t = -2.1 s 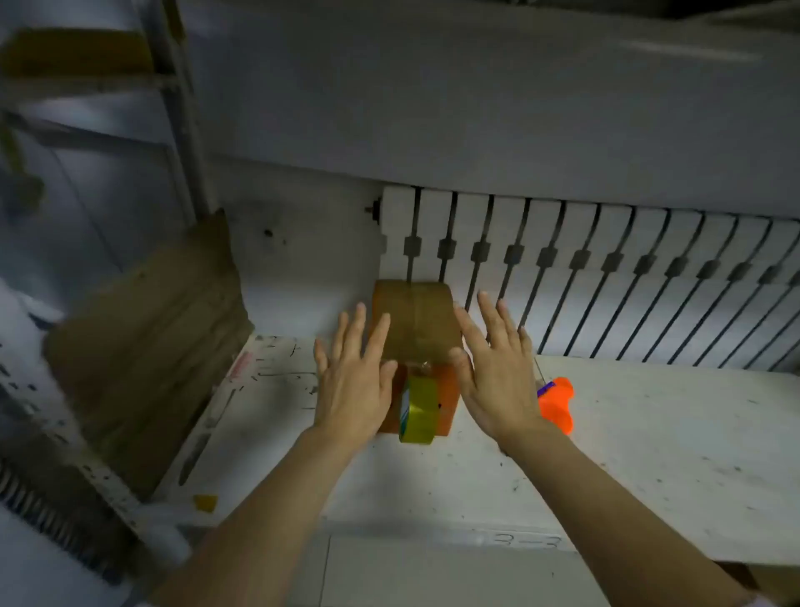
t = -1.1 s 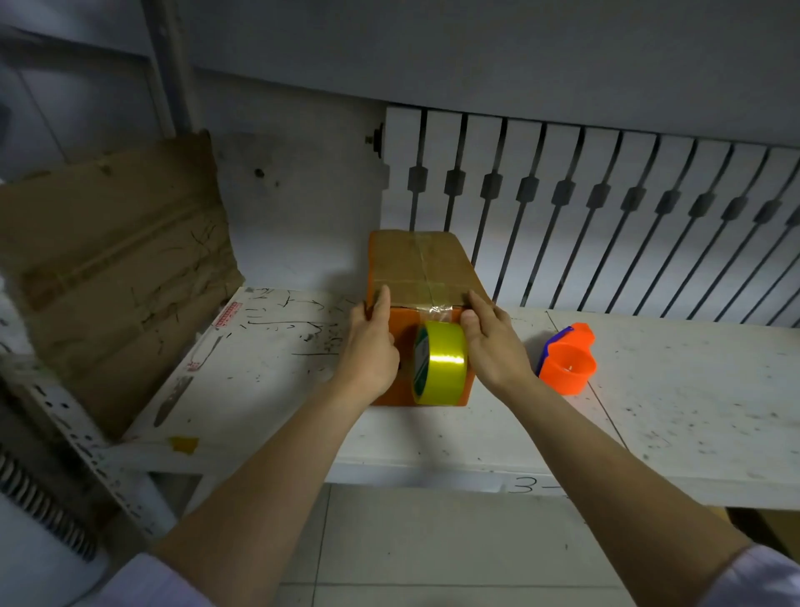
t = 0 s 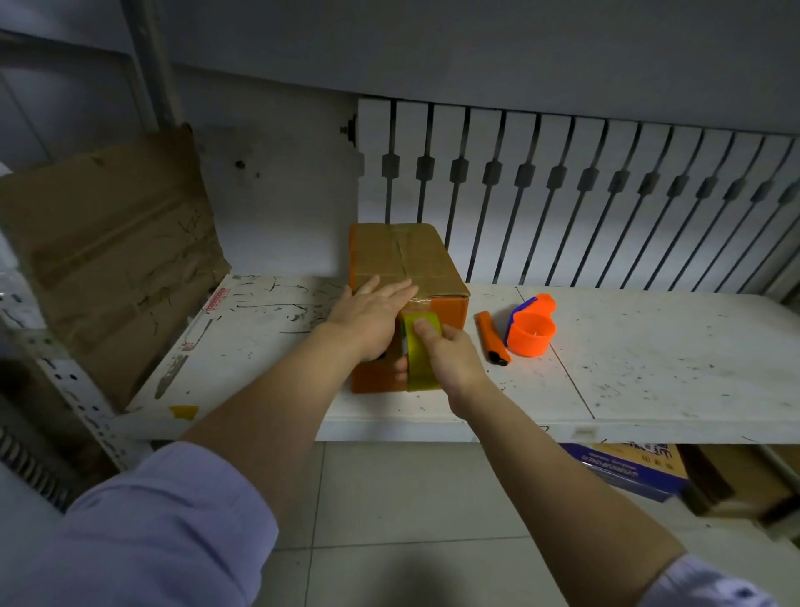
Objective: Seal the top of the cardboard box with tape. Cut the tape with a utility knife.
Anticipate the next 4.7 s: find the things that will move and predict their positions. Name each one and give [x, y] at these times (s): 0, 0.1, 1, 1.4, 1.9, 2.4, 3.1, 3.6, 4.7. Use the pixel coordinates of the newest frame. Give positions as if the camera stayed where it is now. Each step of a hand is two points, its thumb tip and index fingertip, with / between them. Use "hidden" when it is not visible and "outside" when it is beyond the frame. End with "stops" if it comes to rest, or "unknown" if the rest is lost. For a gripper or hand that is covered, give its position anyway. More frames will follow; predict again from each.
yellow tape roll: [420, 352] [421, 364] [416, 412] [421, 400] [401, 387] [401, 387] [405, 385] [412, 385] [413, 385]
orange utility knife: [491, 338] [491, 338] [491, 338] [491, 338] [485, 332] [493, 335] [472, 312] stops
left hand: [372, 322]/[418, 276] [372, 323]/[417, 274] [375, 320]/[421, 272] [431, 355]/[410, 353] [411, 346]/[402, 332] [413, 347]/[409, 333] [420, 345]/[417, 343] [409, 329]/[412, 336] [407, 329]/[412, 336]
right hand: [418, 317]/[408, 331] [418, 325]/[408, 342] [421, 368]/[405, 386] [453, 364]/[439, 385] [479, 359]/[495, 340] [498, 350]/[487, 345] [486, 329]/[479, 330] [476, 309]/[487, 300] [470, 307]/[482, 292]

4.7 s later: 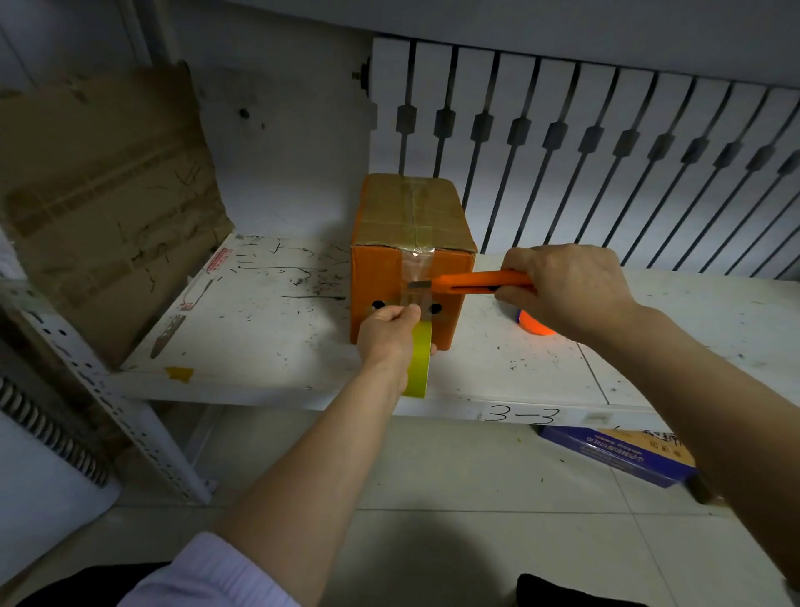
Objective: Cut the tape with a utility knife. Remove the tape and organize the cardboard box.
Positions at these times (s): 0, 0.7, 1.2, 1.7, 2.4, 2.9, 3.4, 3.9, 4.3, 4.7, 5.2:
yellow tape roll: [418, 359] [409, 373] [369, 392] [345, 430] [367, 441] stops
orange utility knife: [482, 283] [495, 302] [449, 365] [433, 356] stops
left hand: [413, 300]/[418, 308] [407, 315]/[413, 323] [367, 331]/[372, 337] [361, 369]/[360, 375] [376, 396]/[367, 394] [385, 271]/[387, 262] [381, 253]/[409, 224] [381, 271]/[405, 227] [378, 270]/[403, 225] [375, 273]/[403, 226] [371, 276]/[402, 227]
right hand: [485, 278]/[499, 262] [504, 300]/[514, 283] [470, 374]/[470, 351] [357, 352]/[360, 363] [369, 369]/[384, 351] [451, 259]/[453, 251] [427, 285]/[424, 294] [426, 276]/[418, 289] [412, 285]/[413, 295] [419, 278]/[415, 286] [382, 283]/[383, 288]

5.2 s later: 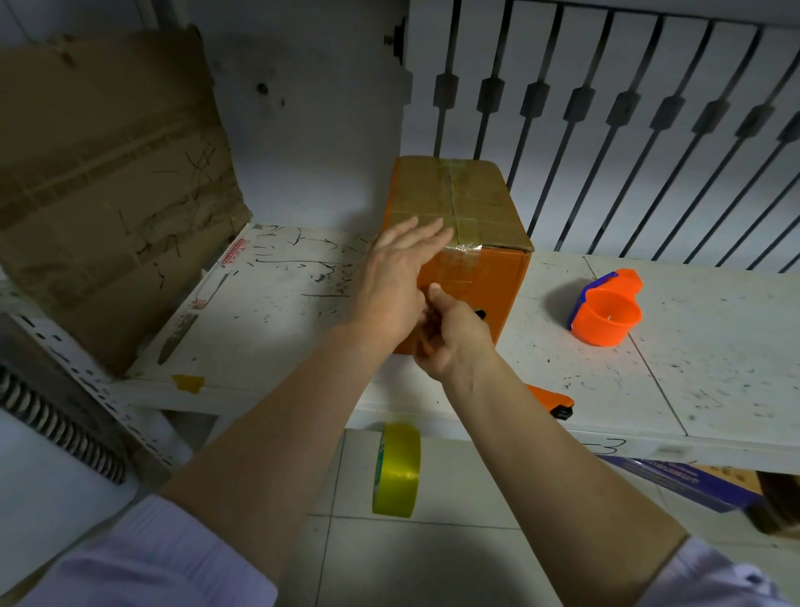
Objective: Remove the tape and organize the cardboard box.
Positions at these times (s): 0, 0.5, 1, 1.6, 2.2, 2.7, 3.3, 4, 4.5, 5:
orange cardboard box: [458, 253] [458, 253] [458, 253] [458, 253] [458, 253] [458, 253] [458, 253] [458, 253] [447, 240] [445, 233]
left hand: [406, 277]/[446, 219] [407, 275]/[444, 219] [467, 244]/[452, 233] [455, 286]/[446, 235] [451, 281]/[445, 232] [462, 245]/[449, 232] [446, 293]/[441, 231] [456, 236]/[449, 229] [418, 269]/[443, 204] [406, 261]/[426, 191]
right hand: [419, 286]/[420, 293] [425, 280]/[429, 282] [475, 238]/[475, 226] [466, 274]/[478, 226] [456, 283]/[480, 224] [466, 248]/[475, 229] [464, 283]/[480, 227] [464, 239]/[473, 231] [471, 274]/[475, 210] [485, 270]/[481, 198]

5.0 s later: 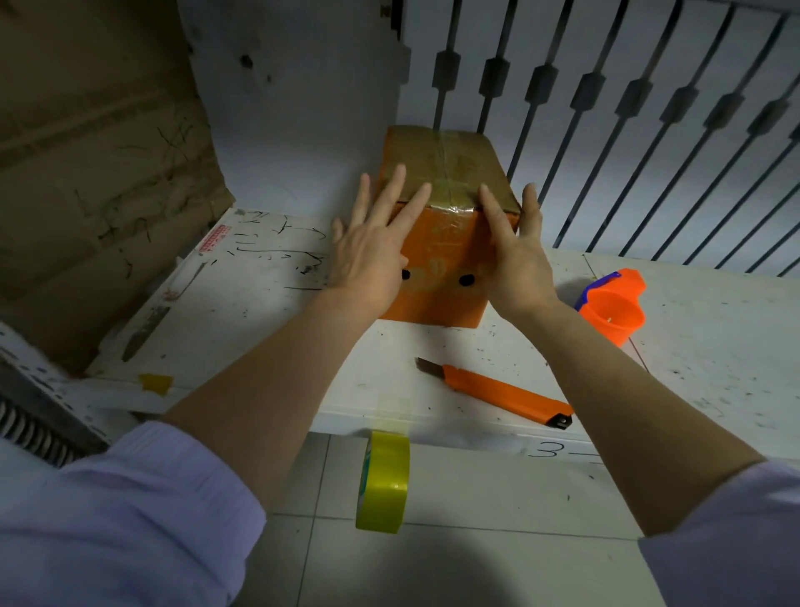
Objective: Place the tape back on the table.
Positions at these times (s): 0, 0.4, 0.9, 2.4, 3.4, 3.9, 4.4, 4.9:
yellow tape roll: [384, 482] [384, 482] [385, 494] [398, 461] [410, 456] [407, 478] [399, 473] [408, 466]
left hand: [399, 254]/[422, 178] [349, 373]/[354, 401] [403, 450]/[396, 444] [401, 391]/[395, 395] [396, 403]/[357, 385] [412, 400]/[413, 371] [406, 384]/[410, 367] [406, 373]/[406, 357]
right hand: [484, 266]/[482, 187] [450, 357]/[442, 397] [398, 434]/[387, 457] [401, 433]/[404, 460] [419, 370]/[418, 394] [419, 371]/[422, 393] [420, 369]/[438, 393] [431, 377]/[438, 372]

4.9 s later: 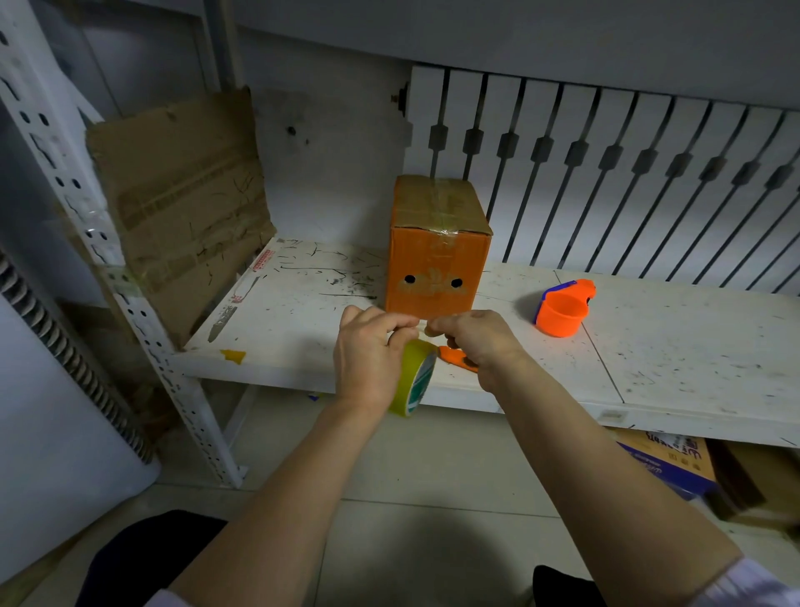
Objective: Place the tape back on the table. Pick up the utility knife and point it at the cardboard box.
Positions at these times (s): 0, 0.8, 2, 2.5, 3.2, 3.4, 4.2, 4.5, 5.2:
yellow tape roll: [414, 378] [419, 375] [426, 359] [448, 350] [603, 339] [619, 333] stops
orange utility knife: [459, 358] [459, 358] [459, 358] [459, 358] [459, 358] [459, 358] [459, 358] [513, 353] [474, 351]
left hand: [412, 323]/[412, 315] [425, 320]/[425, 326] [437, 326]/[442, 337] [418, 311]/[447, 335] [509, 325]/[512, 336] [507, 323]/[514, 333] [506, 327]/[512, 336] [463, 344]/[466, 350] [434, 353]/[440, 358]
right hand: [427, 325]/[431, 325] [422, 326]/[423, 332] [438, 319]/[442, 325] [452, 318]/[467, 332] [605, 336]/[602, 344] [607, 328]/[609, 344] [514, 345]/[516, 338] [494, 384]/[491, 361] [459, 343]/[465, 379]

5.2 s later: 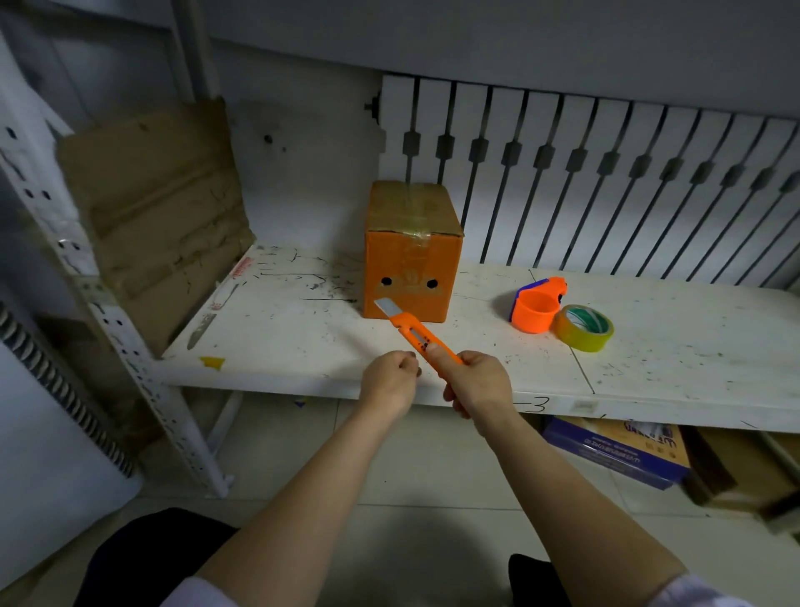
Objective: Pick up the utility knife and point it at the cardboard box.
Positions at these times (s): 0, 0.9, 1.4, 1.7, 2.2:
orange utility knife: [425, 342] [442, 348] [475, 324] [487, 299] [479, 294]
left hand: [408, 351]/[415, 357] [409, 380]/[413, 392] [412, 366]/[417, 376] [416, 332]/[426, 338] [430, 322]/[433, 325]
right hand: [432, 340]/[439, 375] [452, 360]/[459, 368] [482, 347]/[488, 337] [491, 335]/[493, 295] [488, 327]/[491, 298]

